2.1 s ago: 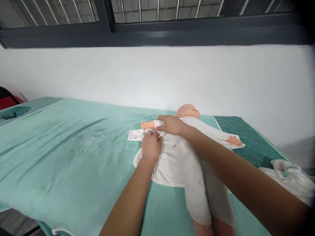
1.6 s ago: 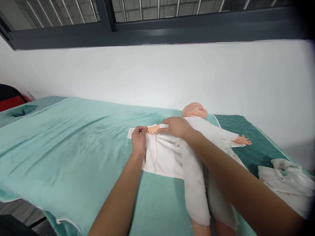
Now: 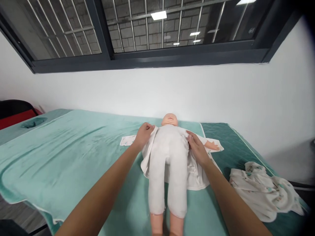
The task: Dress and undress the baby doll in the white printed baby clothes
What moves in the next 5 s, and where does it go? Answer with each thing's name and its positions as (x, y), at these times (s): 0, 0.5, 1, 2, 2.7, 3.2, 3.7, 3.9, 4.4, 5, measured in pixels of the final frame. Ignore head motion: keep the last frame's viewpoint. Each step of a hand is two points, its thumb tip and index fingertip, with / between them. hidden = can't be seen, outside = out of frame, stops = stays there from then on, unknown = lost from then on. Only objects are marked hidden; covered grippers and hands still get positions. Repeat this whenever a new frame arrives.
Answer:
baby doll with white cloth body: (169, 149) (166, 150) (168, 152) (172, 151) (170, 150) (164, 145) (163, 149) (167, 155) stops
white printed baby jacket: (165, 149) (164, 148) (162, 151) (179, 153) (183, 154) (182, 151) (182, 150) (177, 147) (168, 145) (166, 149)
left hand: (155, 126)/(152, 130) (165, 129)/(164, 132) (158, 164)/(157, 152) (181, 127)/(179, 125) (191, 137)/(195, 131) (185, 138)/(188, 135) (183, 138)/(185, 131) (186, 135)/(192, 125) (169, 124)/(175, 124) (167, 130)/(175, 130)
right hand: (190, 135)/(187, 131) (185, 138)/(182, 132) (185, 139)/(182, 133) (206, 137)/(204, 141) (194, 146)/(200, 150) (221, 136)/(221, 139) (212, 132)/(203, 132) (196, 141)/(190, 135) (193, 156)/(183, 147) (192, 140)/(191, 141)

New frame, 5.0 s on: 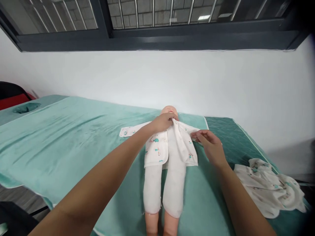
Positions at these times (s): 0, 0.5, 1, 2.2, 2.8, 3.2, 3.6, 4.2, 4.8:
white printed baby jacket: (168, 142) (169, 141) (174, 140) (165, 141) (170, 142) (171, 147) (170, 149) stops
left hand: (171, 122)/(179, 122) (171, 117)/(177, 119) (189, 120)/(191, 123) (143, 168)/(144, 158) (155, 167)/(159, 158) (149, 172)/(152, 170) (146, 174)/(149, 165) (144, 176)/(148, 175) (147, 144)/(152, 145)
right hand: (198, 134)/(196, 135) (213, 139)/(216, 138) (221, 134)/(222, 132) (182, 148)/(181, 144) (190, 163)/(193, 153) (196, 168)/(199, 160) (197, 167)/(198, 150) (185, 177)/(175, 162) (198, 147)/(193, 147)

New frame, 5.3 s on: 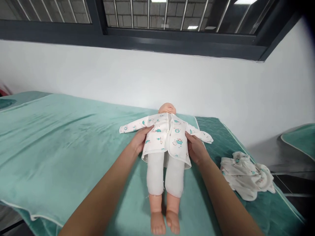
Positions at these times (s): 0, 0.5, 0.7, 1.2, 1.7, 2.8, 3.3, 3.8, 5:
left hand: (155, 127)/(157, 127) (146, 121)/(149, 121) (136, 120)/(137, 119) (137, 127)/(130, 118) (155, 151)/(156, 145) (128, 144)/(126, 142) (132, 145)/(128, 138) (138, 144)/(139, 142) (140, 141)/(139, 150)
right hand: (184, 132)/(184, 132) (191, 133)/(187, 131) (193, 134)/(191, 133) (194, 168)/(196, 158) (182, 155)/(177, 149) (209, 153)/(204, 150) (212, 160)/(211, 162) (195, 158)/(191, 151) (191, 124)/(190, 122)

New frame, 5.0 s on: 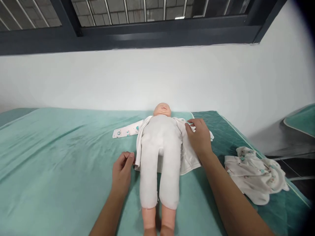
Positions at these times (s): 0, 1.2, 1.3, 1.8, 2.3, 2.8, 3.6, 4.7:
white printed baby jacket: (165, 139) (162, 141) (161, 141) (156, 151) hidden hidden hidden hidden
white printed baby pants: (255, 174) (255, 174) (255, 174) (251, 188) hidden hidden hidden hidden
left hand: (132, 153)/(133, 163) (137, 161)/(134, 149) (134, 161)/(130, 145) (126, 175)/(129, 162) unknown
right hand: (187, 125)/(186, 123) (215, 193)/(207, 178) (237, 182)/(231, 166) (248, 178)/(257, 177) unknown

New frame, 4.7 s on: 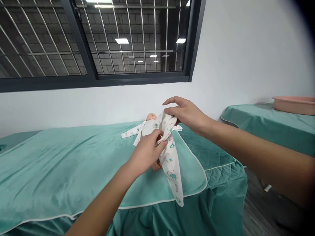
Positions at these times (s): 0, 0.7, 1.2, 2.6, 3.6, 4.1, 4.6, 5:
white printed baby pants: (169, 147) (157, 155) (162, 156) (160, 153) (159, 170) (155, 157) (156, 150) (155, 150)
left hand: (169, 140)/(167, 140) (154, 116)/(150, 127) (170, 138)/(170, 134) (159, 139)/(163, 134) (165, 155)/(164, 157) (161, 146)/(161, 143) (158, 134)/(158, 133) (158, 137)/(157, 136)
right hand: (164, 111)/(163, 106) (164, 127)/(165, 131) (169, 98)/(167, 110) (168, 120)/(162, 124) (170, 155)/(170, 157) (171, 143)/(171, 145) (168, 135)/(171, 138) (170, 139)/(170, 136)

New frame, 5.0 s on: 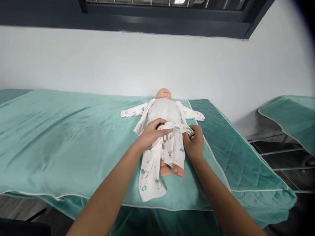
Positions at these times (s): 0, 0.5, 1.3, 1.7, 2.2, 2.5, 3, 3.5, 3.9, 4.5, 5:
white printed baby pants: (162, 151) (160, 152) (162, 147) (162, 146) (163, 146) (163, 147) (164, 145) (165, 147) (164, 145) (168, 146) (164, 146)
left hand: (170, 130)/(168, 126) (161, 134)/(161, 130) (163, 134)/(159, 131) (156, 127)/(155, 128) (163, 133)/(162, 130) (156, 127)/(154, 128) (161, 132)/(160, 130) (161, 135)/(158, 132) (158, 129)/(155, 130) (162, 140)/(161, 132) (155, 128)/(155, 131)
right hand: (186, 132)/(187, 129) (166, 140)/(165, 135) (164, 122)/(168, 123) (165, 126)/(166, 126) (167, 120)/(168, 123) (161, 134)/(162, 132) (164, 124)/(168, 125) (161, 128)/(163, 130) (160, 135)/(158, 134) (161, 128)/(165, 129) (162, 143)/(158, 137)

